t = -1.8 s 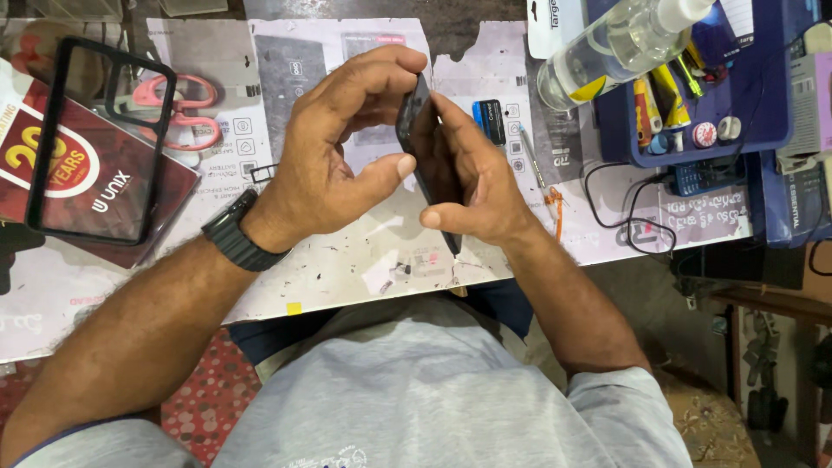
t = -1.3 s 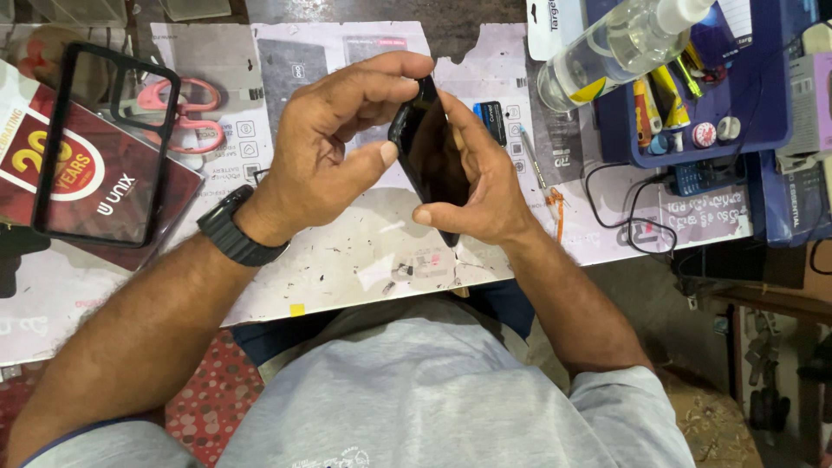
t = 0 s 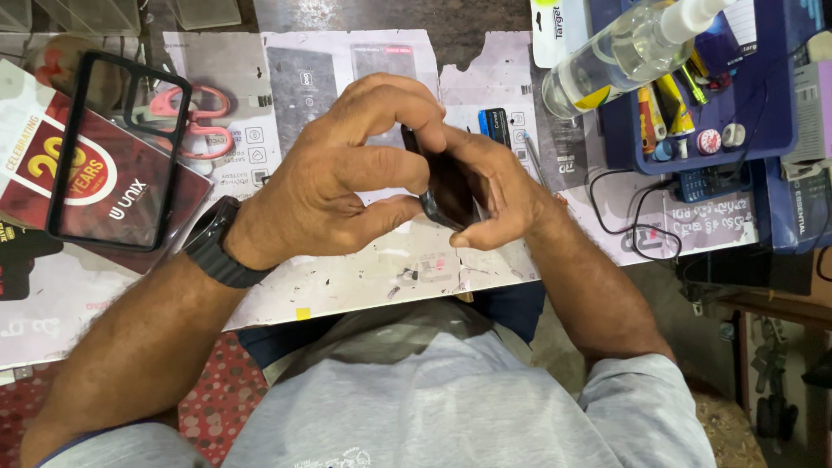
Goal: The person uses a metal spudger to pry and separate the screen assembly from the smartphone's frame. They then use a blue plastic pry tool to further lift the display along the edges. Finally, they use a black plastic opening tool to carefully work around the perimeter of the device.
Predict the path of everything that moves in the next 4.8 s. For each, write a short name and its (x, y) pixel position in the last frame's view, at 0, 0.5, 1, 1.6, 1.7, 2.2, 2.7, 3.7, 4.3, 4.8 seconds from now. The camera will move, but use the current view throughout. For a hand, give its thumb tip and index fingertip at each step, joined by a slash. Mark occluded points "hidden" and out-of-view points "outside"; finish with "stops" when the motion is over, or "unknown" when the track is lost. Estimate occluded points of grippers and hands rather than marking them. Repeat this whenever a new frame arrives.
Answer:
black smartphone: (446, 185) (445, 192) (424, 145) (416, 142) (414, 143) (404, 141) (403, 142) (427, 152) (435, 179) (443, 173)
left hand: (419, 214)/(415, 189) (425, 196)/(406, 154) (407, 156)/(392, 63) (398, 157)/(386, 58) (396, 155)/(384, 58) (386, 149)/(381, 61) (380, 147)/(385, 63) (410, 149)/(387, 81) (419, 175)/(420, 173) (436, 213)/(426, 195)
right hand: (460, 242)/(421, 136) (460, 237)/(407, 131) (424, 194)/(422, 80) (429, 187)/(421, 74) (427, 188)/(420, 74) (407, 197)/(418, 71) (406, 201)/(423, 72) (450, 159)/(419, 79) (436, 166)/(413, 92) (439, 155)/(430, 83)

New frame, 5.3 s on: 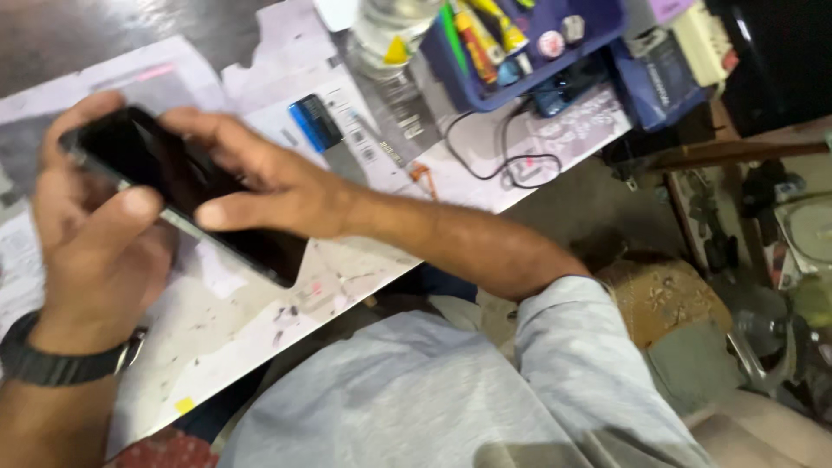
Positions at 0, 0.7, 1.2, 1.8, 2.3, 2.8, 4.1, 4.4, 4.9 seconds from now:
black smartphone: (185, 192) (176, 225) (146, 312) (188, 175) (222, 193) (218, 203) (202, 194) (199, 191) (207, 193)
light blue plastic pry pick: (508, 72) (508, 72) (468, 65) hidden hidden (263, 183) (252, 195) (264, 199) (265, 212)
left hand: (143, 201)/(115, 121) (170, 206)/(156, 156) (158, 274)/(138, 244) (147, 164)/(116, 72) (191, 163)/(166, 100) (162, 165)/(159, 120) (154, 161)/(147, 119) (181, 174)/(128, 131) (194, 195)/(168, 178)
right hand: (197, 218)/(169, 120) (492, 164)/(466, 143) (481, 56)/(487, 42) (500, 71)/(514, 43) (508, 62)/(523, 37) (266, 195)/(253, 171) (237, 223)/(215, 192) (236, 216)/(228, 193) (239, 230)/(230, 201)

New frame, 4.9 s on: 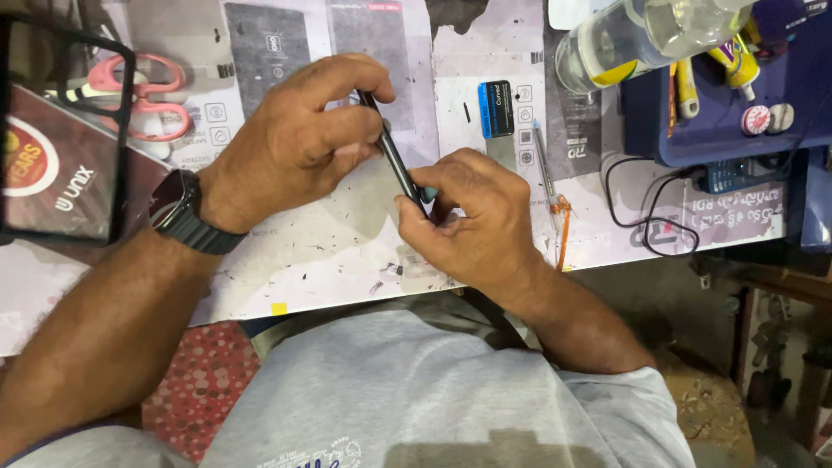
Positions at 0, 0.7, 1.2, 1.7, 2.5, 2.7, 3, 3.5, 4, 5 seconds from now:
black smartphone: (394, 156) (394, 161) (395, 167) (402, 192) (404, 197) (404, 197) (406, 195) stops
light blue plastic pry pick: (428, 194) (427, 194) (427, 195) (413, 161) (412, 152) (410, 153) (409, 154) (415, 168) (433, 198) (448, 231)
left hand: (376, 149)/(373, 128) (386, 164)/(381, 136) (398, 187)/(382, 140) (401, 204)/(380, 155) (404, 208)/(375, 161) (404, 207)/(375, 160) (403, 207)/(381, 156) (404, 206)/(385, 145) (400, 200)/(384, 145) (400, 199)/(384, 145)
right hand: (403, 202)/(412, 174) (400, 207)/(413, 171) (400, 210)/(411, 176) (418, 167)/(414, 143) (420, 148)/(426, 137) (418, 149)/(425, 138) (415, 151)/(421, 136) (422, 163)/(424, 148) (436, 195)/(438, 182) (455, 229)/(455, 215)

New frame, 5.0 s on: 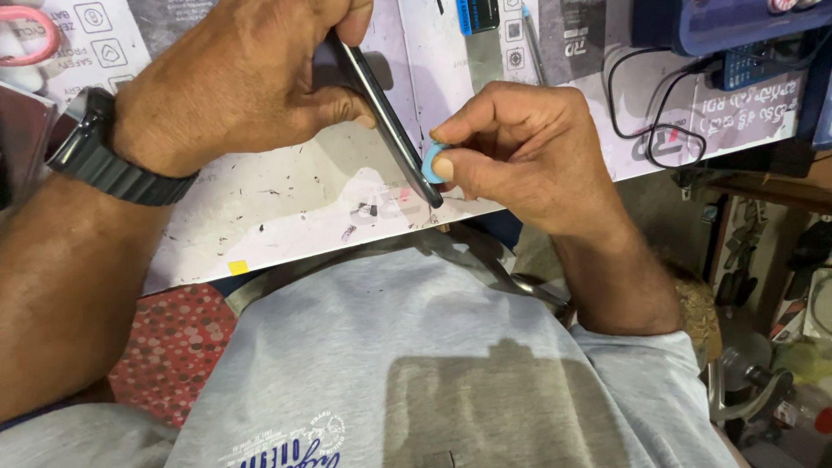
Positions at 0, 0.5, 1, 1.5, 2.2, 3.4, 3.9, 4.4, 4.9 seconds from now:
black smartphone: (381, 114) (383, 120) (380, 123) (391, 111) (375, 118) (373, 119) (408, 121) (414, 103) (406, 99)
light blue plastic pry pick: (434, 162) (441, 178) (402, 109) (411, 89) (416, 90) (405, 92) (463, 110) (473, 127) (458, 132)
left hand: (372, 125)/(342, 48) (369, 125)/(342, 49) (365, 125)/(337, 47) (386, 132)/(371, 22) (409, 133)/(294, 33) (430, 150)/(305, 0) (447, 175)/outside (449, 162)/outside (447, 190)/outside
right hand: (443, 160)/(442, 143) (450, 173)/(451, 155) (408, 103)/(413, 81) (414, 84)/(410, 53) (419, 79)/(413, 59) (418, 79)/(412, 54) (456, 131)/(459, 80) (465, 138)/(481, 100) (457, 141)/(481, 111)

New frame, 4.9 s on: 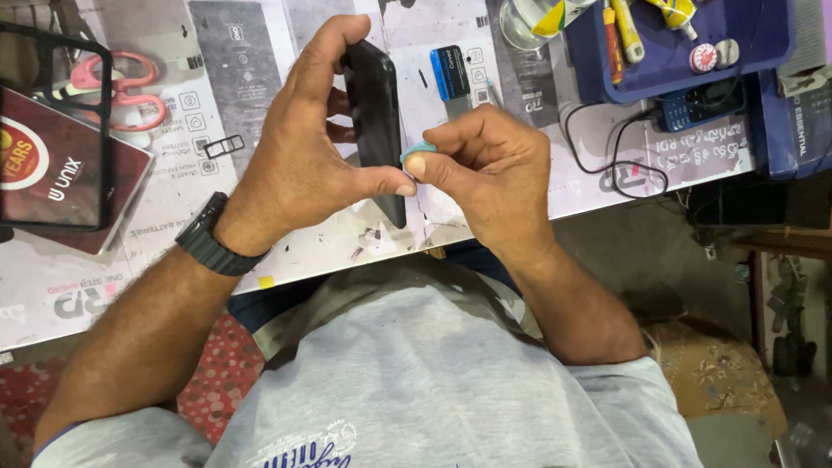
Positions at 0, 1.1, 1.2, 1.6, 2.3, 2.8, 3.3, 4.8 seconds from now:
light blue plastic pry pick: (417, 153) (413, 122) (414, 120) (413, 108) (420, 108) (420, 104) (419, 105) (406, 148)
left hand: (415, 196)/(359, 20) (414, 198)/(356, 22) (414, 199)/(359, 21) (413, 203)/(366, 28) (420, 185)/(363, 31) (420, 185)/(357, 34) (412, 186)/(355, 36) (382, 132)/(330, 43)
right hand: (417, 159)/(431, 138) (411, 127)/(428, 109) (411, 126)/(428, 108) (413, 117)/(432, 96) (416, 119)/(440, 97) (417, 115)/(441, 93) (415, 113)/(438, 92) (401, 159)/(407, 155)

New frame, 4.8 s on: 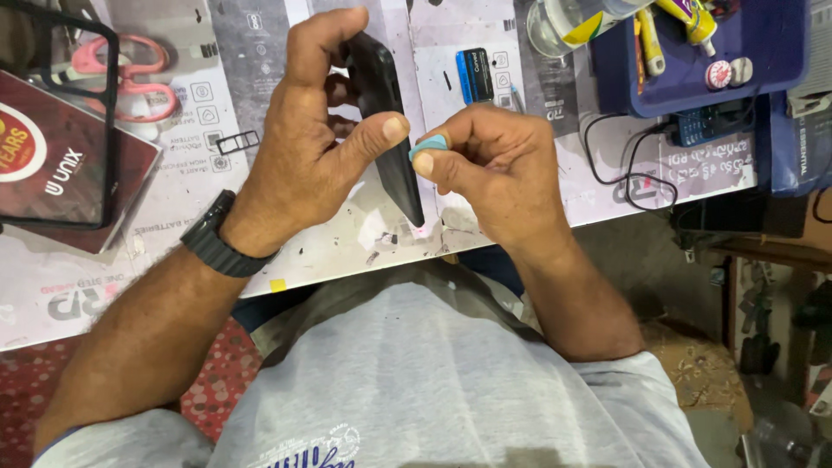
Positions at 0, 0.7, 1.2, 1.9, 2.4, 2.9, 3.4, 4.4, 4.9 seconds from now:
black smartphone: (386, 127) (379, 124) (369, 123) (363, 122) stops
light blue plastic pry pick: (429, 147) (424, 180) (420, 179) (418, 158) (421, 159) (416, 166) (425, 176) (423, 186) (425, 187)
left hand: (409, 130)/(357, 28) (407, 128)/(355, 31) (405, 116)/(358, 37) (391, 119)/(345, 43) (397, 115)/(340, 51) (388, 119)/(331, 36) (387, 100)/(344, 66) (359, 76)/(341, 88) (352, 66)/(341, 88)
right hand: (423, 158)/(429, 154) (420, 188)/(425, 183) (412, 187)/(422, 187) (412, 167)/(420, 168) (414, 169)/(425, 172) (407, 179)/(420, 178) (418, 186)/(426, 188) (416, 194)/(425, 196) (418, 192)/(428, 196)

